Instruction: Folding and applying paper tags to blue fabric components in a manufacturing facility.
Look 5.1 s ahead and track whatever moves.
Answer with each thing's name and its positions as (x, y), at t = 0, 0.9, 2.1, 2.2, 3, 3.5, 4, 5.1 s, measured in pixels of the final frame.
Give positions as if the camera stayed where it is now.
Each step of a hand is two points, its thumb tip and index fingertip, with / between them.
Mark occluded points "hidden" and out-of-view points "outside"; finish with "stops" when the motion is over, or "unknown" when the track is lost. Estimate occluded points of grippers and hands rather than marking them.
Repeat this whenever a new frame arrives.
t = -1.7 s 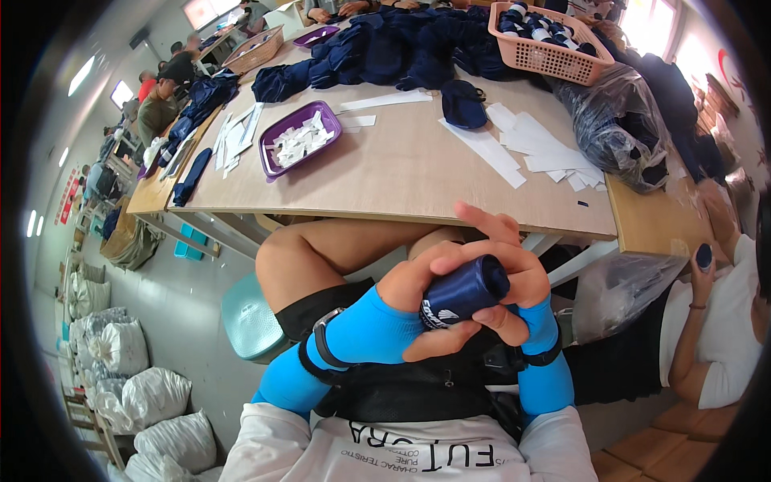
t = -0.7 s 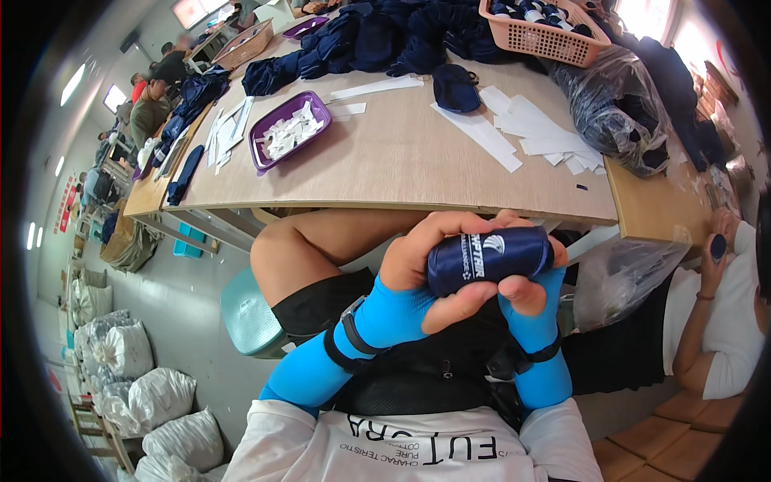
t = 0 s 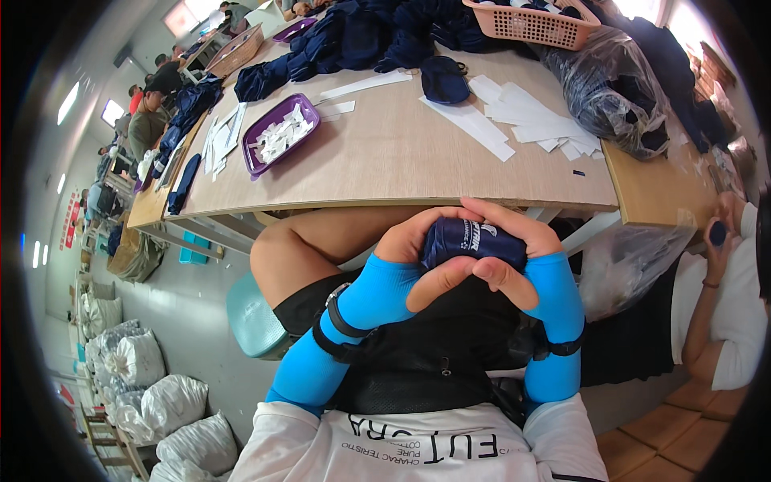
rolled navy fabric with white logo: (473, 245) (568, 202) (415, 271) (414, 271) (414, 269) (411, 271) (411, 272) (504, 257)
white paper band with blue pattern: (472, 128) (464, 154) (426, 152) (429, 152) (426, 151) (412, 142) (409, 142) (376, 205)
long white paper strip: hidden (464, 154) (403, 141) (407, 139) (421, 149) stops
left hand: (472, 268)/(475, 220) (493, 204)/(492, 170) (429, 161)/(421, 157) (429, 160)/(419, 156) (424, 161)/(417, 152) (417, 147)/(414, 144) (415, 146)/(411, 143) (384, 190)/(396, 191)
right hand: (468, 275)/(471, 200) (577, 213)/(565, 180) (425, 269)/(413, 254) (420, 271)/(408, 256) (420, 269)/(408, 255) (418, 271)/(406, 258) (418, 271)/(405, 258) (508, 273)/(492, 234)

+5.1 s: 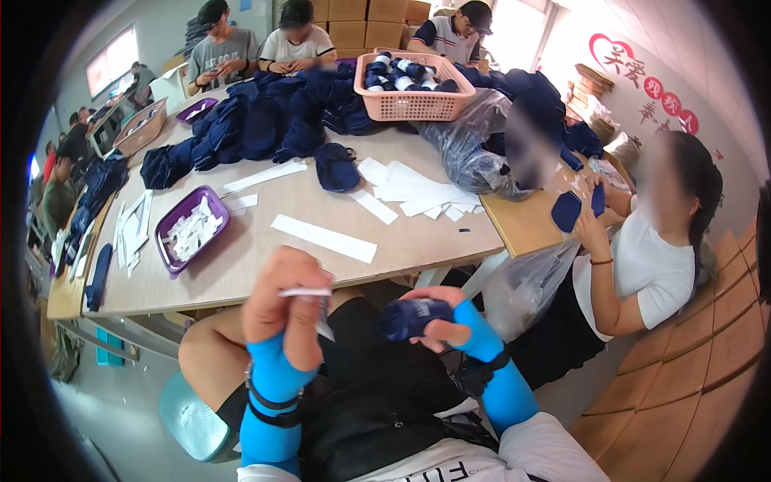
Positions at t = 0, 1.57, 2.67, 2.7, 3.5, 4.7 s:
rolled navy fabric with white logo: (416, 318) (449, 291) (405, 299) (404, 300) (423, 284) (401, 338)
white paper band with blue pattern: (313, 301) (421, 345) (394, 320) (392, 320) (405, 312) (410, 295)
left hand: (314, 287)/(325, 287) (435, 344)/(380, 294) (408, 320)/(403, 291) (408, 318)/(403, 290) (400, 316)/(367, 293) (402, 357)/(410, 318)
right hand: (423, 330)/(400, 303) (475, 319)/(474, 273) (409, 331)/(409, 274) (408, 332)/(408, 274) (431, 286)/(426, 257) (405, 345)/(403, 326)

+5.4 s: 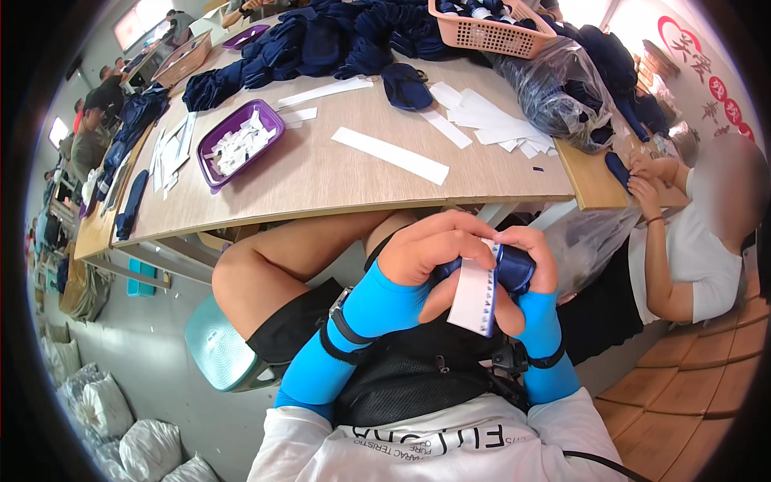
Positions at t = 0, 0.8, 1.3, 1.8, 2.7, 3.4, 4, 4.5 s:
rolled navy fabric with white logo: (496, 268) (504, 258) (486, 272) (503, 281) (495, 287) (489, 289) (492, 288) (497, 289)
left hand: (473, 291)/(490, 269) (483, 280)/(500, 254) (477, 287)/(484, 260) (481, 296)/(498, 277) (474, 298)/(493, 282) (444, 277)/(461, 269) (460, 293)/(475, 273) (466, 293)/(476, 276)
right hand: (477, 283)/(500, 236) (479, 260)/(497, 231) (473, 297)/(500, 247) (474, 311)/(501, 252) (464, 313)/(497, 256) (457, 313)/(479, 267) (456, 310)/(484, 262) (458, 311)/(491, 264)

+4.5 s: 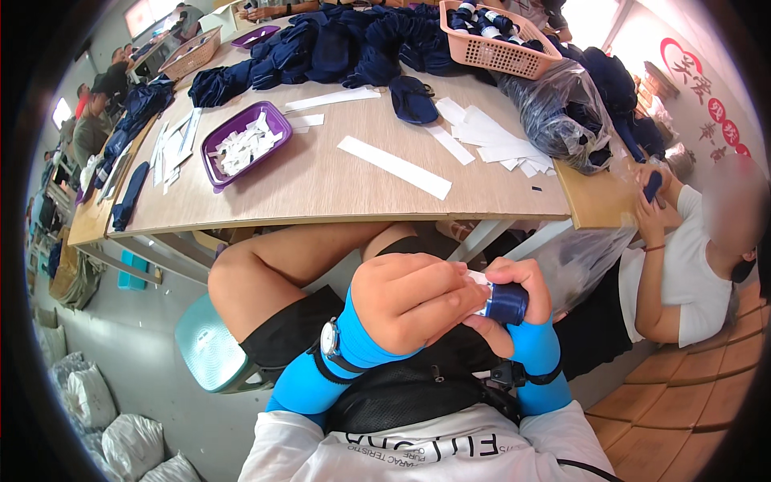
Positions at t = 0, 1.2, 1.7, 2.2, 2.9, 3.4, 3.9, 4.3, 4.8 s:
rolled navy fabric with white logo: (496, 301) (510, 277) (509, 266) (492, 251) (511, 233) (477, 254) (487, 223) hidden hidden
white paper band with blue pattern: (479, 293) (510, 271) (510, 266) (500, 256) (519, 241) (482, 253) (487, 222) hidden hidden
left hand: (466, 305)/(478, 289) (476, 304)/(471, 305) (226, 127)/(235, 101) unknown
right hand: (457, 322)/(491, 277) (500, 292)/(527, 255) (514, 276)/(523, 239) (495, 266)/(509, 233) (516, 254)/(524, 227) (477, 269)/(491, 239) (491, 236)/(486, 203) (528, 66)/(542, 31) (470, 169)/(468, 73)

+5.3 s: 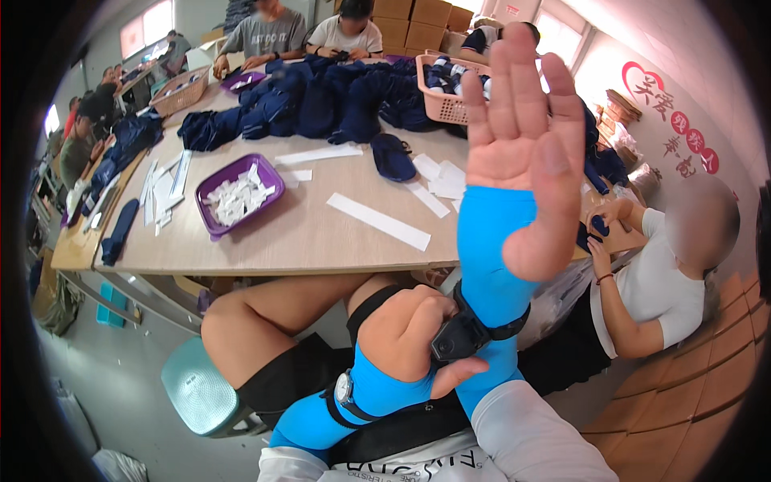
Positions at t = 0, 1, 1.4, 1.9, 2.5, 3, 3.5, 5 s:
left hand: (489, 362)/(452, 308) (461, 399)/(443, 350) (462, 420)/(438, 364) (479, 403)/(479, 353) (460, 405)/(465, 357) (485, 401)/(473, 344) (476, 385)/(476, 298) (438, 340)/(420, 318)
right hand: (558, 133)/(550, 45) (665, 177)/(579, 30) (708, 244)/(651, 51) (716, 327)/(742, 161) (735, 271)/(756, 197) (679, 310)/(710, 165) (460, 297)/(452, 118) (348, 218)/(356, 95)

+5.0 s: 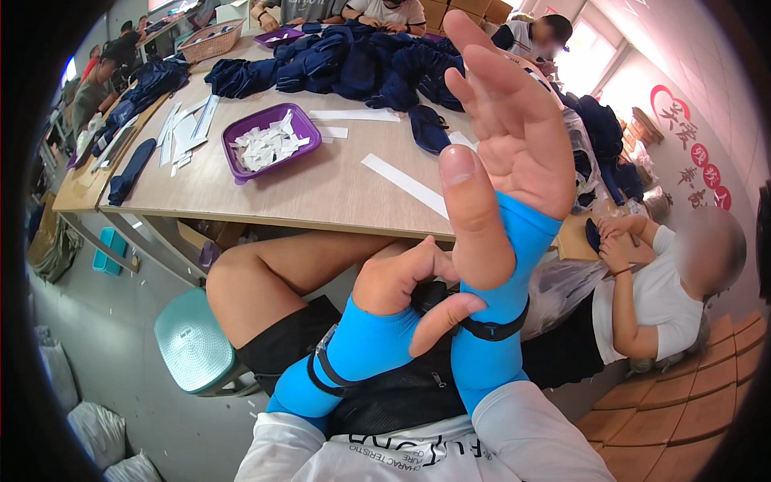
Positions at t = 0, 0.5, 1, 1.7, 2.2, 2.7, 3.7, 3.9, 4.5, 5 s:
left hand: (478, 308)/(462, 284) (470, 288)/(464, 287) (462, 318)/(460, 321) (496, 377)/(470, 345) (488, 390)/(457, 358) (469, 361)/(439, 309) (465, 291)/(457, 256) (460, 281)/(447, 268) (434, 294)/(415, 291) (422, 278)/(410, 278)
right hand: (444, 158)/(479, 43) (488, 156)/(515, 31) (527, 209)/(522, 26) (548, 196)/(497, 35) (538, 126)/(479, 13) (635, 188)/(560, 44) (582, 153)/(548, 81) (521, 138)/(518, 71) (563, 129)/(467, 62) (625, 180)/(503, 49)

